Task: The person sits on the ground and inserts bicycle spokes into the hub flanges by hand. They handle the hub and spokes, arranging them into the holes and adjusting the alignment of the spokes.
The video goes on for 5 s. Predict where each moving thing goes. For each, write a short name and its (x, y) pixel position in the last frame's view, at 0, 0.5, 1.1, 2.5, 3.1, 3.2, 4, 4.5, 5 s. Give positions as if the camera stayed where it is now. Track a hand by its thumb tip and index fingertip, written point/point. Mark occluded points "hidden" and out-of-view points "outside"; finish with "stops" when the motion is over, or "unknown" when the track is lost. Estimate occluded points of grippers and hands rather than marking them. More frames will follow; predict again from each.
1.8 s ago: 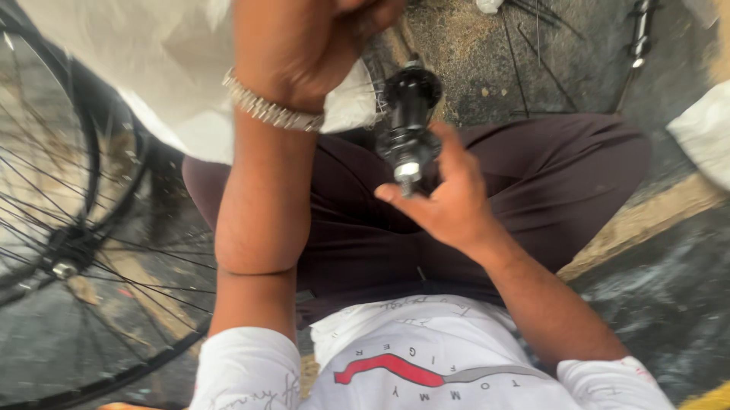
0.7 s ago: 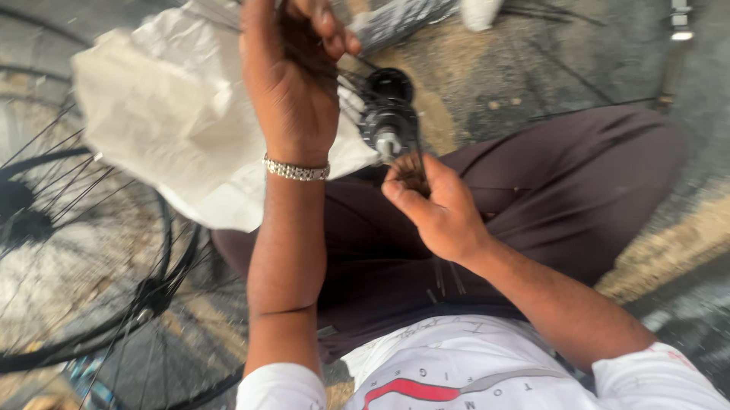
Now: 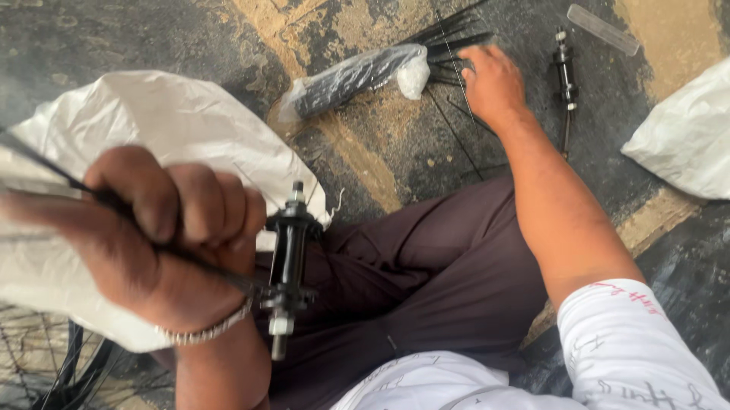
black bicycle hub with laced spokes: (289, 260) (290, 249) (284, 250) (166, 304) (205, 262) (209, 260) (208, 275) (209, 283) (213, 287)
small bunch of black spokes: (462, 40) (441, 57) (503, 50) (379, 135) (414, 345) outside outside outside outside
left hand: (1, 212)/(161, 242) (72, 228)/(171, 227) (52, 201)/(175, 231) outside/(85, 220) (18, 136)/(109, 177) (27, 137)/(110, 174) outside/(92, 165) outside/(63, 155) outside/(66, 154)
right hand: (461, 70)/(459, 51) (440, 64)/(441, 52) (523, 66)/(525, 66) (376, 129)/(376, 125) (452, 369)/(501, 338) outside outside outside (228, 399)/outside

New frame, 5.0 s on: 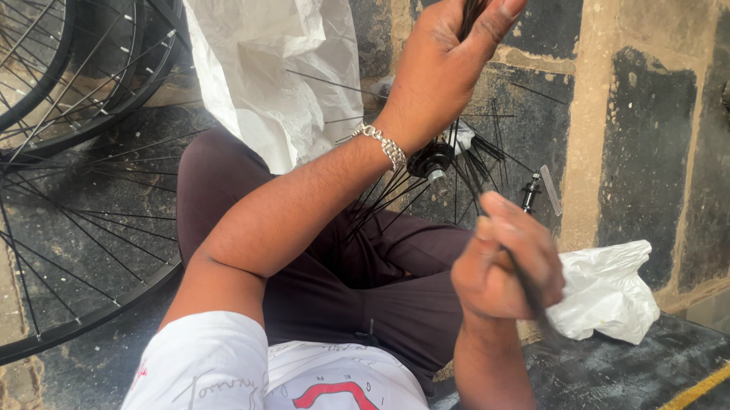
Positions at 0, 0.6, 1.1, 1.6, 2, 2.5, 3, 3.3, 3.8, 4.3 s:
black bicycle hub with laced spokes: (431, 158) (426, 147) (426, 141) (426, 141) (422, 136) (426, 129) (429, 128) (429, 128) (431, 122) (434, 121)
small bunch of black spokes: (508, 253) (495, 222) (580, 291) (577, 263) (550, 237) (563, 260) (572, 250) (574, 235) (561, 262) (557, 268)
left hand: (513, 4)/(499, 35) outside/(466, 40) outside/(451, 47) (462, 7)/(454, 46) (450, 12)/(447, 42) (454, 6)/(447, 39) (455, 7)/(447, 38) (456, 8)/(448, 37) (431, 47)/(438, 48) (438, 39)/(447, 44)
right hand: (489, 214)/(501, 221) (478, 201)/(487, 192) (568, 270)/(599, 262) (572, 248)/(605, 245) (522, 210)/(547, 203) (540, 240)/(565, 233) (581, 248)/(613, 247) (586, 237)/(615, 238) (557, 245)/(593, 255) (543, 253)/(571, 254)

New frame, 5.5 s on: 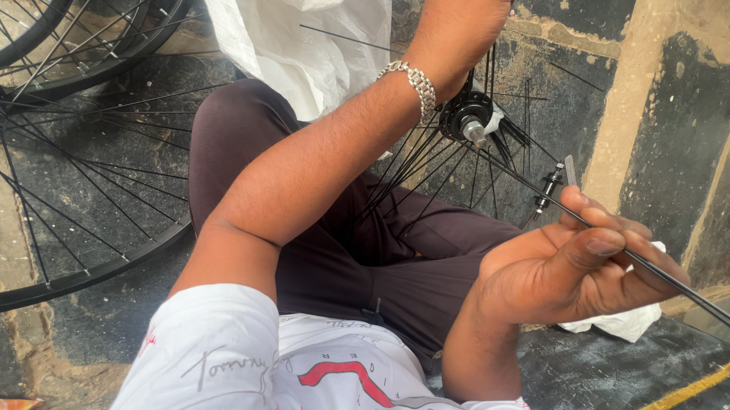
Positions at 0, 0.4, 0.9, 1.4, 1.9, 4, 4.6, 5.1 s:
black bicycle hub with laced spokes: (465, 114) (470, 118) (453, 124) (456, 107) (478, 94) hidden hidden (445, 112)
small bunch of black spokes: (599, 231) (507, 174) hidden hidden hidden hidden hidden hidden
few black spokes: hidden hidden hidden (465, 208) (466, 211) (515, 236) (533, 223) (538, 220)
left hand: outside/(493, 34) (506, 1)/(498, 22) (446, 62)/(459, 55) outside/(454, 43) outside/(472, 33) unknown
right hand: (615, 234)/(629, 237) (513, 191)/(580, 183) (545, 168)/(565, 159) (460, 191)/(486, 196) (467, 194)/(477, 205) (510, 223)/(496, 227) (524, 215)/(524, 201) (523, 210)/(523, 196)

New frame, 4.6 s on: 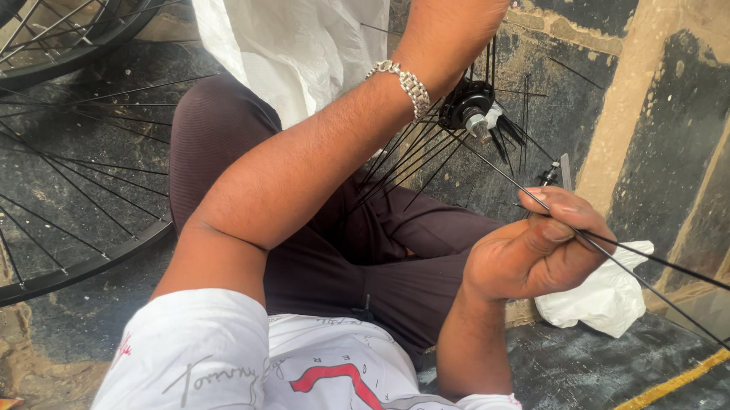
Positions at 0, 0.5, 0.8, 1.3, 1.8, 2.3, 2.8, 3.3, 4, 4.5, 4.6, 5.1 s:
black bicycle hub with laced spokes: hidden (466, 102) (470, 106) (469, 104) (473, 114) (441, 117) (492, 89) (505, 68) (473, 96) (469, 122) (465, 125) (460, 124)
few black spokes: (576, 231) (583, 228) (565, 204) (625, 208) (588, 201) hidden hidden hidden hidden hidden hidden hidden
few black spokes: hidden hidden hidden hidden hidden hidden (526, 128) (510, 137) (536, 208) (654, 241) (640, 239) (634, 228)
right hand: (570, 224)/(566, 206) (570, 219)/(566, 201) (527, 177)/(524, 159) (642, 238)/(657, 225) (546, 173)/(557, 161) (460, 176)/(499, 149) (523, 142)/(533, 138) (510, 142)/(517, 144) (555, 207)/(553, 205) (728, 274)/outside (710, 272)/outside (643, 226)/(667, 233)

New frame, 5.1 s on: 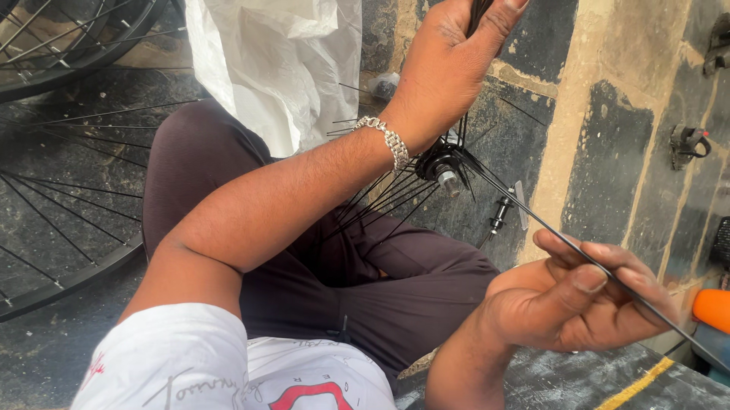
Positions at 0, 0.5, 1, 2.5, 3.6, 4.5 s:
black bicycle hub with laced spokes: (439, 161) (440, 163) (440, 161) (440, 162) (451, 170) (542, 325)
few black spokes: (593, 263) (577, 254) (557, 279) (486, 257) hidden hidden
left hand: outside/(505, 37) outside/(501, 44) outside/(493, 48) (515, 16)/(493, 55) (538, 71)/(527, 80) outside
right hand: (602, 266)/(622, 272) (592, 262)/(610, 269) (559, 278)/(582, 278) (475, 235)/(478, 230) (377, 205)/(405, 159) (423, 219)/(419, 220)

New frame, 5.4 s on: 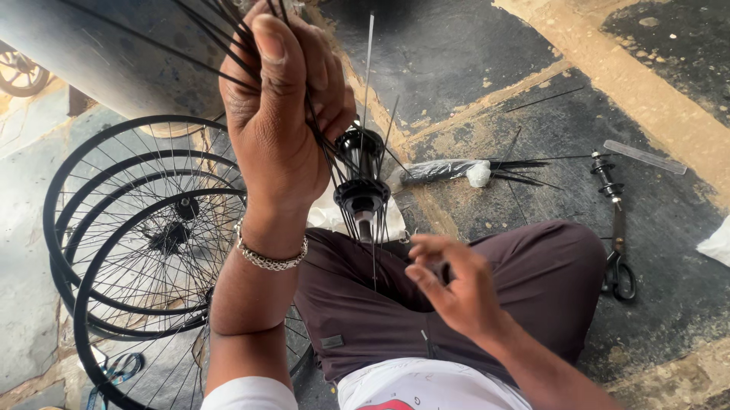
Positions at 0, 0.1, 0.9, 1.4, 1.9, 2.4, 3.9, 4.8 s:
black bicycle hub with laced spokes: (362, 173) (367, 180) (406, 211) (389, 155) (436, 139) (438, 119) (520, 199) (713, 235)
left hand: (266, 45)/(310, 89) (275, 50)/(318, 97) (329, 83)/(368, 121) (251, 68)/(294, 89) (408, 158)/(438, 175) (427, 154)/(472, 185) (459, 157)/(476, 173) (720, 161)/(709, 158)
right hand: (406, 271)/(411, 242) (414, 267)/(426, 222) (376, 283)/(407, 206) (426, 220)/(435, 196) (508, 138)/(502, 97) (501, 100)/(492, 65) (616, 223)/(637, 220) (697, 294)/outside

